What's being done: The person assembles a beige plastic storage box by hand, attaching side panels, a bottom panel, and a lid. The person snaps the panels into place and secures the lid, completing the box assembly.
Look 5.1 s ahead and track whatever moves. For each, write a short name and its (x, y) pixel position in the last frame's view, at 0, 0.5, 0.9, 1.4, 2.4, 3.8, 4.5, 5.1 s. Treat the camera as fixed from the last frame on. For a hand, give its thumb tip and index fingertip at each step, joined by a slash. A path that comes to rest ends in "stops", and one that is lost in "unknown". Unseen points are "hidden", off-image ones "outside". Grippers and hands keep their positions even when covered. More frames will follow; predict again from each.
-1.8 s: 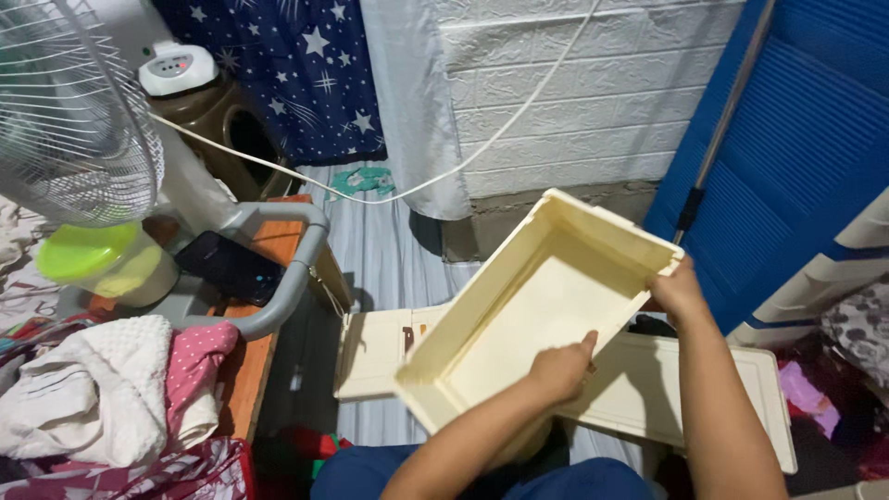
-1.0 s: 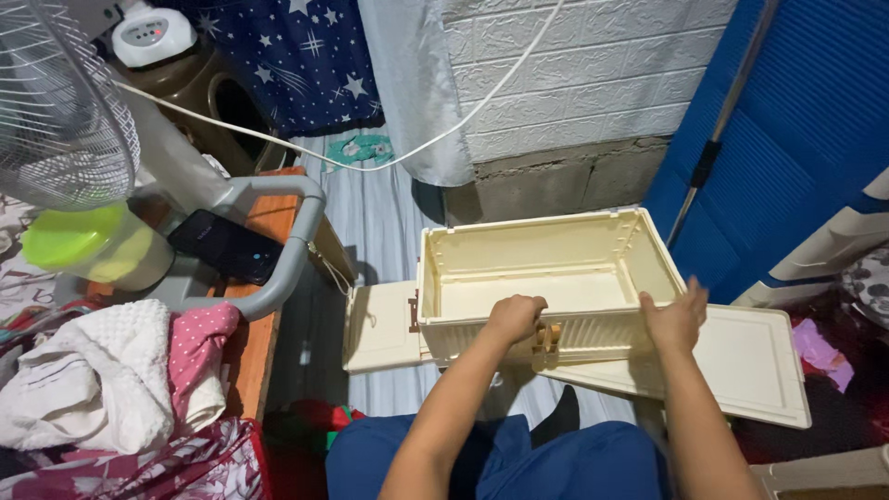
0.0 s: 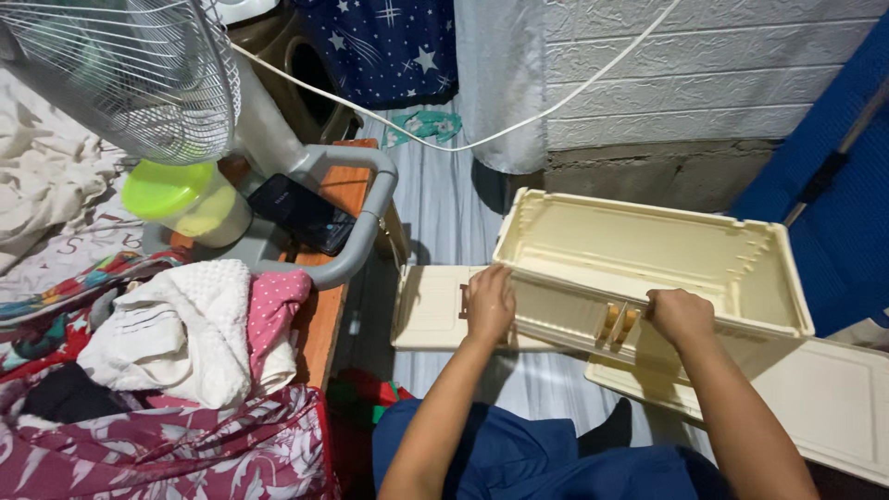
open beige plastic storage box: (646, 285) (644, 272) (622, 265) (623, 248) (613, 260) (614, 257) (615, 251) (626, 254)
folded beige box panel with brown handles: (475, 307) (475, 307) (475, 307) (475, 307) (475, 307) (475, 307) (484, 289) (487, 291)
left hand: (509, 294)/(508, 270) (499, 307)/(483, 295) (522, 290)/(506, 278) (502, 301)/(488, 295) (471, 309)/(453, 311) (468, 326)/(456, 335) (453, 325)/(458, 345) (463, 318)/(461, 319)
right hand: (648, 313)/(650, 309) (636, 300)/(638, 298) (608, 298)/(616, 290) (592, 276)/(591, 249) (528, 283)/(521, 258) (535, 274)/(529, 259) (539, 272)/(533, 262) (592, 249)/(590, 248)

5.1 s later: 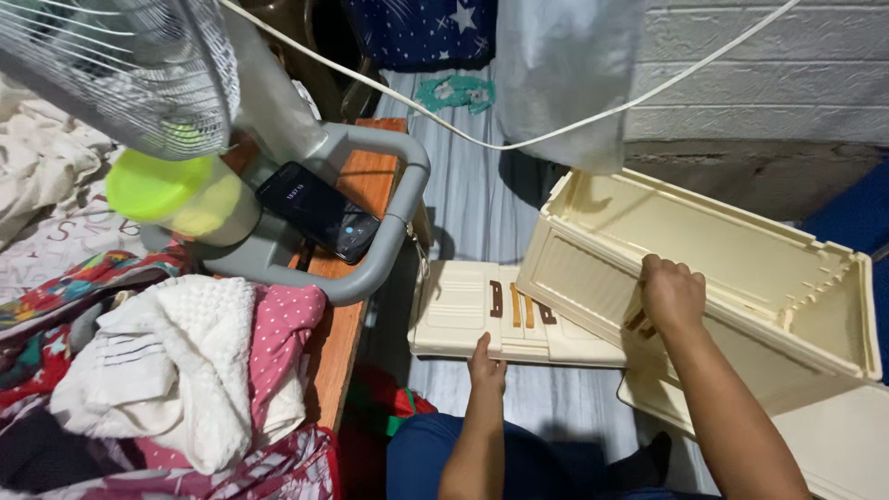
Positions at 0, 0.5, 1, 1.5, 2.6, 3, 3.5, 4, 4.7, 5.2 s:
open beige plastic storage box: (694, 289) (736, 306) (751, 309) (762, 314) (729, 342) (683, 336) (677, 345) (625, 379) stops
folded beige box panel with brown handles: (520, 312) (535, 324) (569, 354) (571, 366) (538, 303) (515, 306) (538, 328) (588, 354) (646, 352) (655, 303)
left hand: (487, 332)/(484, 331) (510, 335)/(497, 323) (544, 327)/(529, 310) (558, 353)/(545, 328) (553, 364)/(516, 312) (535, 362)/(498, 314) (546, 379)/(510, 328) (602, 410)/(564, 348) (548, 360)/(538, 321) (560, 291)/(558, 276)
right hand: (651, 278)/(649, 275) (693, 270)/(699, 264) (722, 260)/(735, 234) (731, 259)/(744, 232) (651, 286)/(643, 274) (605, 327)/(606, 311) (589, 348)/(594, 338) (588, 335)/(587, 336) (829, 357)/(872, 344) (828, 340)/(859, 332)

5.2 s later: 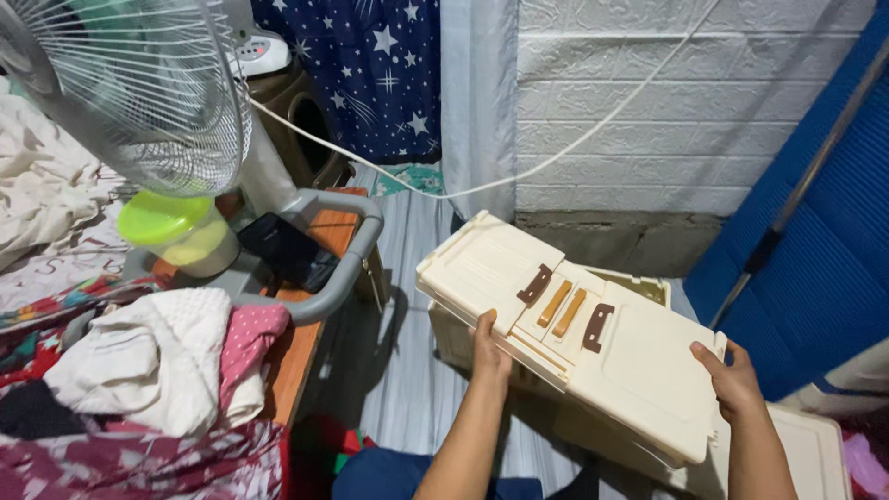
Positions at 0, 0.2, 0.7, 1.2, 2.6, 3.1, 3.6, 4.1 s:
folded beige box panel with brown handles: (567, 322) (558, 310) (552, 310) (541, 316) (529, 319) (535, 325) (533, 314) (533, 314)
left hand: (491, 313)/(492, 305) (483, 311)/(473, 307) (436, 301)/(410, 295) (431, 305)/(429, 302) (421, 339)/(406, 341) (428, 345)/(411, 342) (496, 371)/(484, 327) (487, 367)/(483, 323)
right hand: (694, 345)/(719, 341) (679, 318)/(703, 310) (672, 302)/(688, 297) (655, 320)/(663, 316) (650, 334)/(644, 334) (657, 344)/(660, 348) (567, 380)/(578, 331) (565, 376)/(578, 327)

